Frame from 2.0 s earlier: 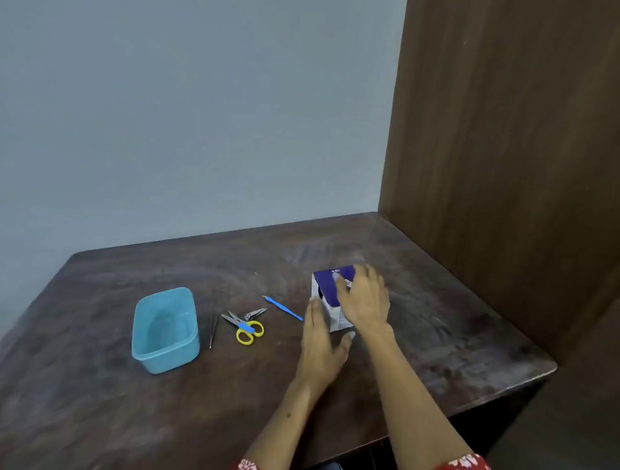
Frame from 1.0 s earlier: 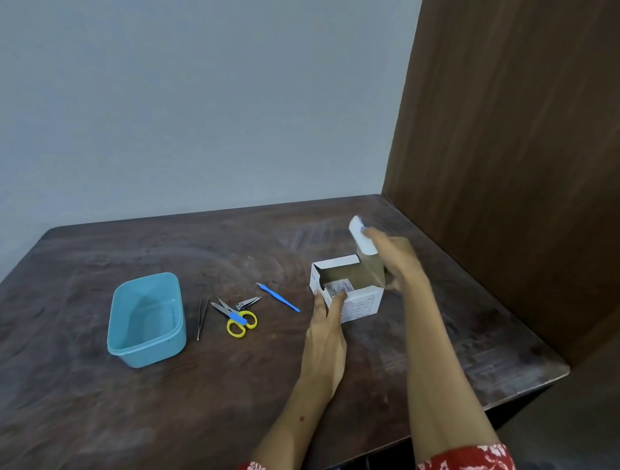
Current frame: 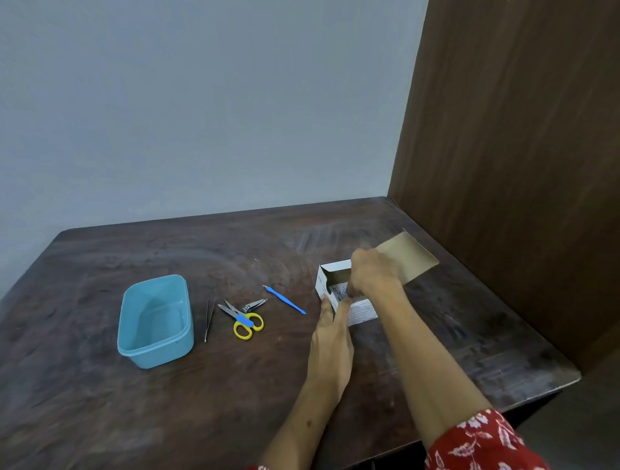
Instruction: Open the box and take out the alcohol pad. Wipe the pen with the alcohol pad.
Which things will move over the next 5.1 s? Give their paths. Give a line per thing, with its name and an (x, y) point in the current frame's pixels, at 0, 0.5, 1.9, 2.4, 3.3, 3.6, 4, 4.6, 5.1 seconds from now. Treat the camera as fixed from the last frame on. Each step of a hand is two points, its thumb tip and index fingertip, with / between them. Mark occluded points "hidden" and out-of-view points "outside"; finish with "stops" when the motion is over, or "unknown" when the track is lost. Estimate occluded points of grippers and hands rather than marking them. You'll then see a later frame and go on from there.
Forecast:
small white alcohol pad: hidden hidden (339, 274) (334, 281) (261, 291) (268, 295) (286, 285) (277, 284) (245, 278)
blue pen: (285, 299) (285, 299) (285, 299) (285, 299) (285, 299) (285, 299) (285, 299) (271, 287) (238, 286)
left hand: (341, 321)/(353, 296) (343, 319)/(346, 296) (346, 322)/(336, 288) (348, 324)/(333, 288) (260, 297)/(259, 291) (258, 307)/(262, 298) (218, 315)/(223, 305) (223, 319)/(228, 310) (243, 310)/(243, 279)
right hand: (357, 279)/(360, 264) (357, 286)/(355, 284) (346, 280)/(338, 272) (339, 284)/(331, 279) (268, 298)/(271, 285) (281, 296)/(277, 293) (291, 288)/(284, 277) (279, 296)/(278, 278) (249, 293)/(244, 274)

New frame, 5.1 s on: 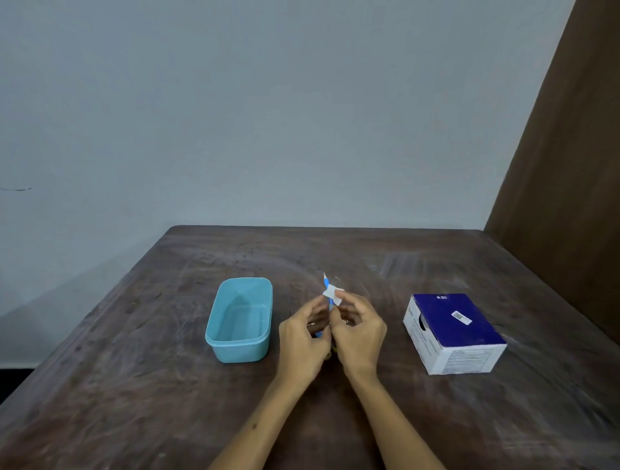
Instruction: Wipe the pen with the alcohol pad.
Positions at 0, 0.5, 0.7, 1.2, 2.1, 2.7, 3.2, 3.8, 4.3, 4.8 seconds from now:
small white alcohol pad: (332, 295) (353, 297) (347, 302) (324, 306) (324, 306) (323, 308) (343, 297) (336, 298) (329, 301) (331, 301)
blue pen: (330, 301) (331, 313) (336, 318) (324, 319) (322, 321) (322, 322) (331, 326) (325, 326) (328, 318) (330, 315)
left hand: (327, 327)/(331, 295) (328, 330)/(329, 305) (335, 330)/(339, 304) (325, 326)/(331, 303) (320, 325)/(327, 304) (315, 326)/(328, 311) (318, 328)/(332, 310) (314, 329)/(327, 311) (321, 322)/(325, 305) (323, 326)/(331, 311)
right hand: (333, 311)/(334, 289) (356, 301)/(358, 296) (348, 302)/(359, 296) (329, 308)/(332, 300) (326, 304)/(324, 299) (325, 306)/(322, 300) (346, 296)/(345, 294) (339, 300)/(338, 293) (331, 300)/(329, 296) (333, 301)/(329, 298)

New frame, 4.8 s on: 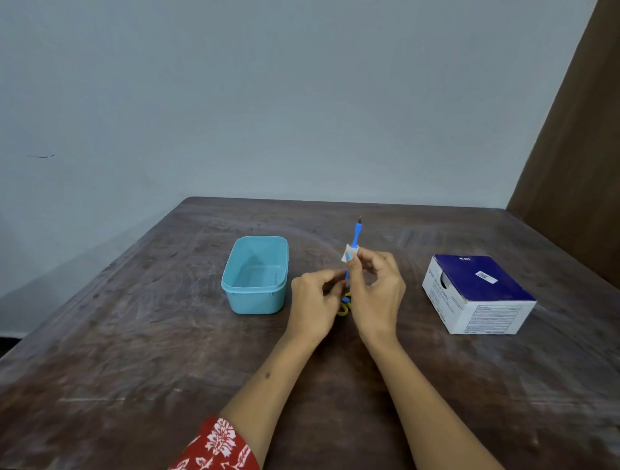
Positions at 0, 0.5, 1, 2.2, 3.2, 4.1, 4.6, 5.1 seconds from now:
blue pen: (352, 252) (330, 263) (333, 263) (330, 264) (339, 267) (330, 264) (343, 266) (344, 269)
left hand: (341, 281)/(349, 267) (331, 249)/(329, 244) (330, 251)/(327, 244) (326, 254)/(325, 247) (335, 257)/(330, 243) (329, 256)/(328, 246) (334, 268)/(340, 250) (337, 279)/(340, 258)
right hand: (352, 253)/(347, 250) (329, 272)/(333, 275) (335, 279)/(334, 273) (331, 279)/(330, 274) (338, 277)/(336, 274) (335, 285)/(332, 285) (342, 266)/(346, 251) (343, 261)/(343, 257)

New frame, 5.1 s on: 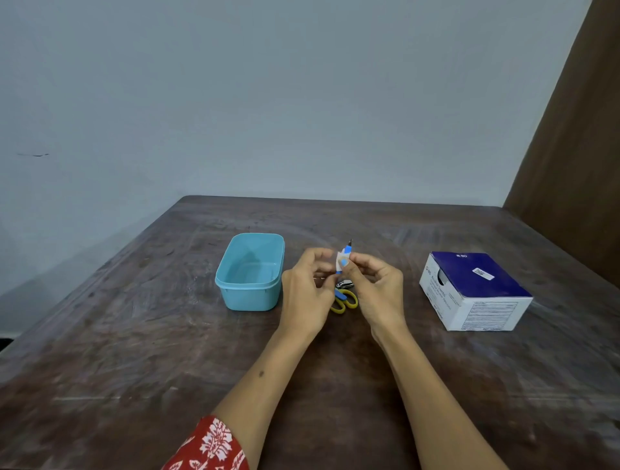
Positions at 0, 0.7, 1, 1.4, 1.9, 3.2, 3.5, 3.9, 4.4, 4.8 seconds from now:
small white alcohol pad: (342, 261) (349, 256) (358, 251) stops
left hand: (334, 276)/(337, 255) (340, 280)/(349, 265) (342, 281)/(352, 265) (340, 280)/(350, 264) (335, 278)/(345, 264) stops
right hand: (340, 258)/(341, 254) (350, 255)/(350, 251) (358, 253)/(359, 248) (354, 253)/(355, 248) (354, 253)/(355, 248) (349, 257)/(350, 254) (356, 256)/(355, 251) (357, 252)/(359, 249) (350, 255)/(353, 253) (353, 255)/(354, 251)

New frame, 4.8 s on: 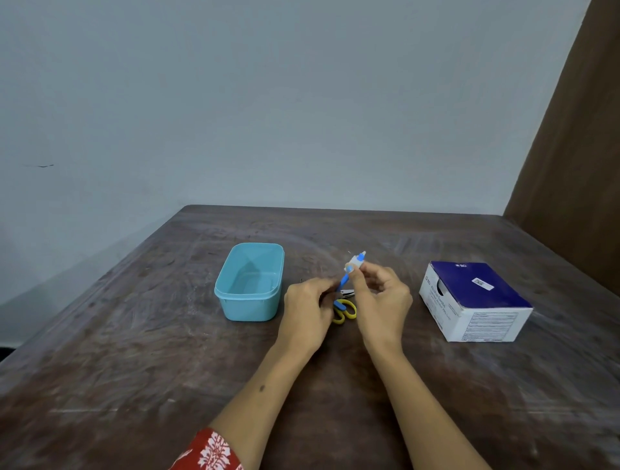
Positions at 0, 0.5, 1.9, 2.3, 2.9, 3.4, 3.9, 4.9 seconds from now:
blue pen: (346, 277) (344, 275) (346, 266) (354, 259) (348, 265) (329, 272) stops
left hand: (331, 294)/(345, 277) (329, 293)/(343, 277) (335, 288)/(344, 274) (339, 289)/(345, 278) (335, 270)/(327, 253) (322, 261)/(322, 251) (322, 261)/(321, 251) (324, 265)/(326, 253)
right hand: (352, 265)/(353, 261) (346, 268)/(347, 265) (345, 267)/(344, 266) (350, 265)/(348, 263) (347, 270)/(345, 264) (333, 290)/(332, 281) (331, 293)/(331, 292) (330, 288)/(329, 286)

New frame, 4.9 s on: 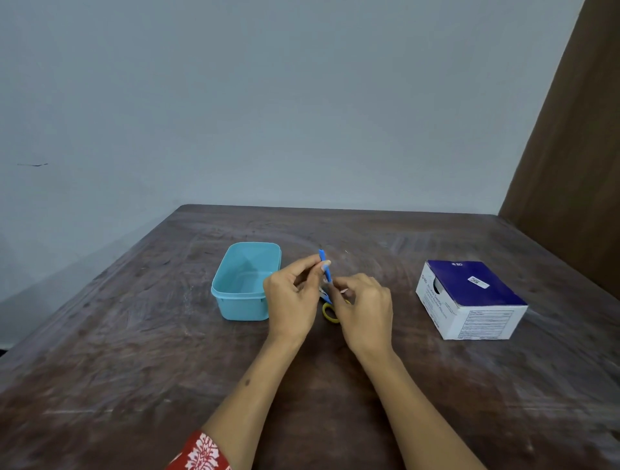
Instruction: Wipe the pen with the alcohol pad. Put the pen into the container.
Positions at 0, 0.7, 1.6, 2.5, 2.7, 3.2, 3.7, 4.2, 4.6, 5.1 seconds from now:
small white alcohol pad: hidden (349, 265) (340, 268) (359, 260) (371, 256) (390, 259) (362, 269) (352, 279) (364, 277) (358, 276)
blue pen: (327, 274) (350, 264) (342, 269) (348, 279) (354, 278) (308, 250) (285, 268) (265, 284) stops
left hand: (321, 264)/(323, 252) (339, 287)/(344, 266) (333, 287)/(342, 275) (339, 291)/(345, 279) (341, 291)/(348, 283) (292, 271)/(300, 264) (248, 278)/(244, 273) (256, 276)/(252, 271) (317, 292)/(318, 291) (295, 297)/(302, 287)
right hand: (328, 287)/(326, 285) (348, 263)/(349, 259) (339, 266)/(341, 264) (358, 258)/(360, 255) (372, 254)/(373, 252) (396, 257)/(396, 254) (363, 268)/(370, 255) (357, 267)/(359, 263) (366, 276)/(372, 261) (362, 275)/(370, 262)

